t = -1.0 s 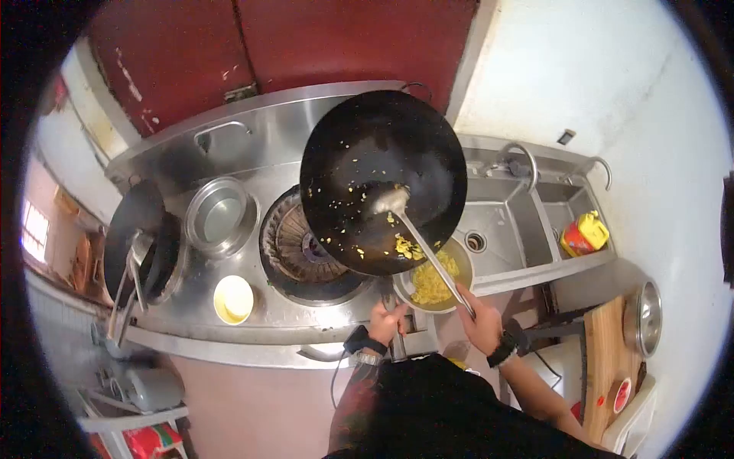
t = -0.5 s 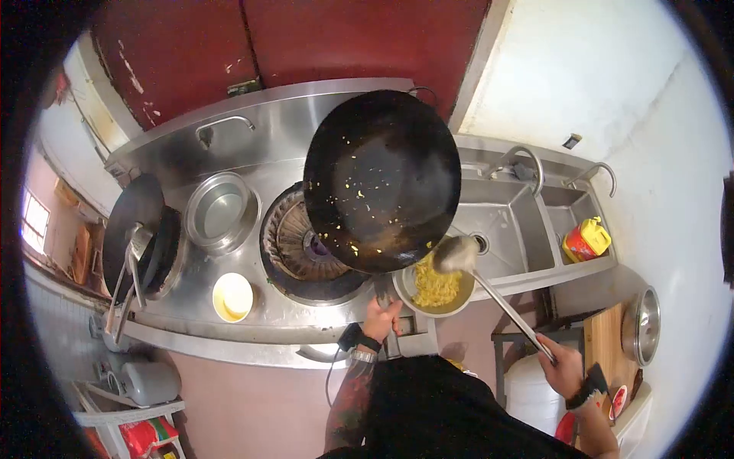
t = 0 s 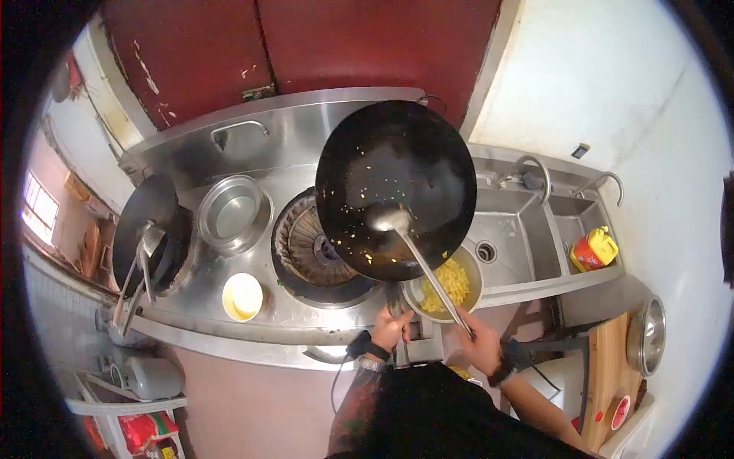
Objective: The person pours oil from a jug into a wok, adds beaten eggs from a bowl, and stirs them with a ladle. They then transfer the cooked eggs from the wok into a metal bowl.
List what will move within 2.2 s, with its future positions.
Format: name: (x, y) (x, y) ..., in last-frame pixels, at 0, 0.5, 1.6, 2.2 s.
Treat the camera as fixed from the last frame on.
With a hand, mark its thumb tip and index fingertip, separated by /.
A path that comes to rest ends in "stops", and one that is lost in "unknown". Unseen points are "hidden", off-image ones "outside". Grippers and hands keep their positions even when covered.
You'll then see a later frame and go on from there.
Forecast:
black wok: (396, 190) (403, 198) (336, 221) (338, 231)
long metal ladle: (427, 271) (430, 282) (487, 314) (493, 316)
left hand: (411, 312)/(403, 312) (409, 320)/(403, 322) (349, 328)/(347, 329) (330, 327)/(332, 325)
right hand: (462, 331)/(463, 311) (489, 331)/(483, 312) (522, 363)/(517, 352) (501, 377)/(504, 362)

